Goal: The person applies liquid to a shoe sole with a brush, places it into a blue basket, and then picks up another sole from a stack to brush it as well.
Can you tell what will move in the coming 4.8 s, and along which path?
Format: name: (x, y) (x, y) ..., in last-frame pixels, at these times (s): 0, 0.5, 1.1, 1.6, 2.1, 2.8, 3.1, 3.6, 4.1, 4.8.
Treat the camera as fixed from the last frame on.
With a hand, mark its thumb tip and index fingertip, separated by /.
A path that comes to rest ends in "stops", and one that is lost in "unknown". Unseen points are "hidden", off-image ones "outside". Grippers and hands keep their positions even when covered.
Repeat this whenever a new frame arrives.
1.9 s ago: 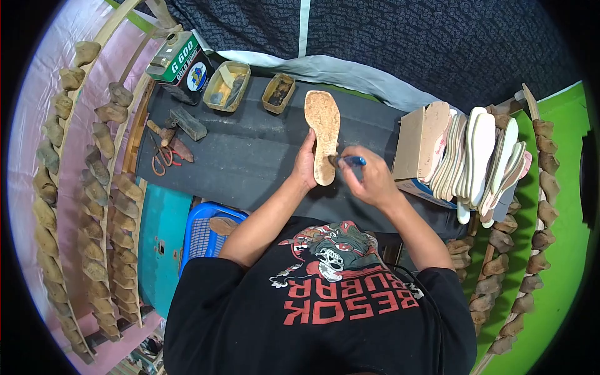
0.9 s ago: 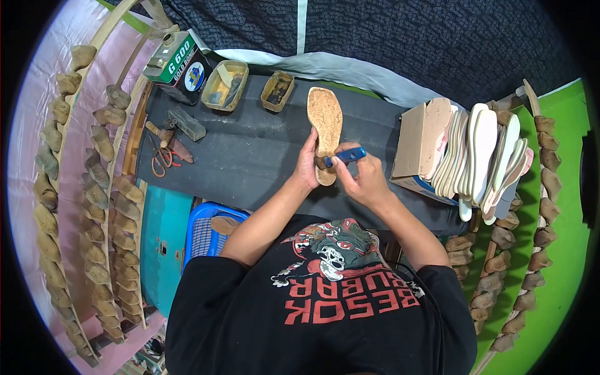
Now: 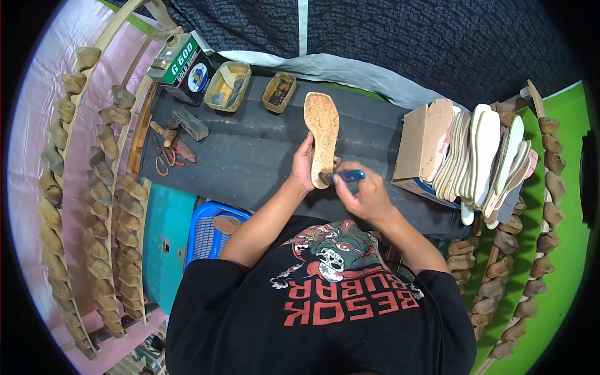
tan glue-coated shoe sole: (322, 136) (328, 149) (298, 188) (243, 221) (232, 265) (233, 225) stops
blue-handled brush: (344, 176) (385, 153) (324, 181) (255, 223) (250, 254) (251, 235) (250, 241) (261, 224) (356, 185) (428, 184)
left hand: (309, 133)/(329, 132) (317, 147)/(335, 144) (286, 196)/(299, 181) (228, 237)/(232, 223) (225, 269)/(225, 265) (233, 231)/(234, 231) (234, 241)/(235, 239) (239, 239)/(244, 232) (323, 175)/(330, 166) (414, 163)/(420, 149)
right hand: (337, 181)/(341, 172) (379, 150)/(379, 150) (315, 187)/(315, 180) (253, 234)/(246, 224) (240, 257)/(237, 253) (241, 229)/(242, 229) (240, 235)/(238, 233) (254, 219)/(249, 220) (347, 180)/(344, 177) (424, 181)/(445, 168)

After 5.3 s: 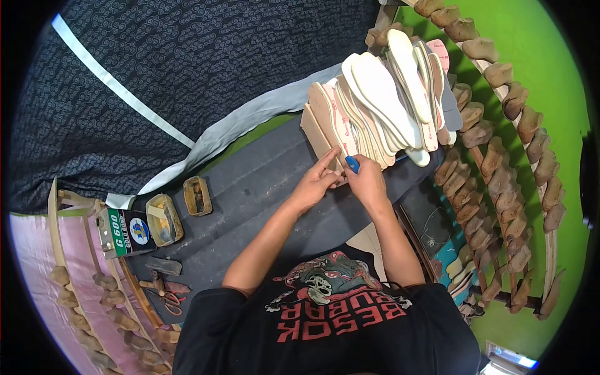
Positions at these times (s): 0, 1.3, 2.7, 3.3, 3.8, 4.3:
blue-handled brush: (352, 165) (295, 184) (199, 187) (203, 189) stops
pale beige shoe sole: (327, 125) (253, 205) (226, 248) (231, 246) (235, 247) (236, 248)
left hand: (337, 174)/(338, 150) (244, 219)/(262, 207) (218, 262)/(231, 254) (223, 262)/(230, 250) (228, 265)/(234, 250) (230, 265)/(235, 251)
right hand: (349, 165)/(352, 162) (287, 178)/(284, 182) (196, 183)/(200, 183) (201, 184)/(204, 185) stops

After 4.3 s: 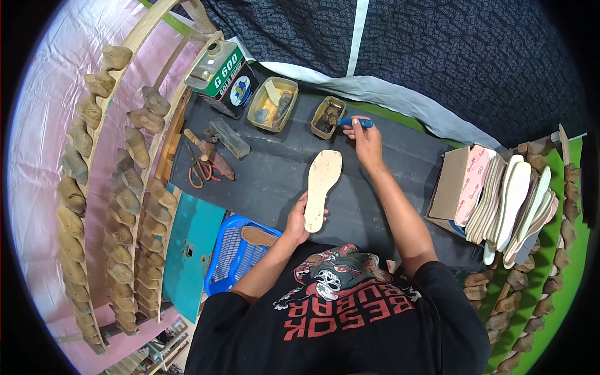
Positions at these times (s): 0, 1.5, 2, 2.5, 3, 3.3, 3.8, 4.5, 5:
blue-handled brush: (351, 122) (388, 134) (410, 153) (404, 164) (409, 170) (425, 171) (422, 173) (413, 177) (412, 176)
pale beige shoe sole: (321, 187) (337, 184) (368, 192) (366, 199) (365, 202) (366, 196) stops
left hand: (307, 198)/(320, 190) (321, 191)/(330, 184) (353, 196)/(360, 188) (354, 208)/(356, 197) (349, 213)/(352, 200) (349, 206)/(353, 194) (354, 203)/(360, 191) (355, 204)/(362, 191) (352, 208)/(362, 195)
right hand: (355, 120)/(352, 120) (392, 128)/(386, 132) (409, 147)/(409, 150) (401, 165)/(402, 162) (409, 173)/(410, 167) (422, 173)/(424, 168) (419, 174)/(421, 172) (409, 179)/(413, 172) (410, 181)/(411, 175)

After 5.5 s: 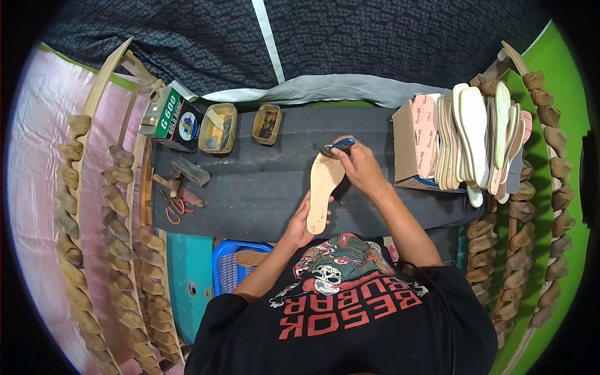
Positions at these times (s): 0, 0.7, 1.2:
blue-handled brush: (337, 146) (318, 160) (323, 156)
right hand: (337, 153)/(337, 148) (317, 164)/(320, 158) (324, 160)/(325, 151)

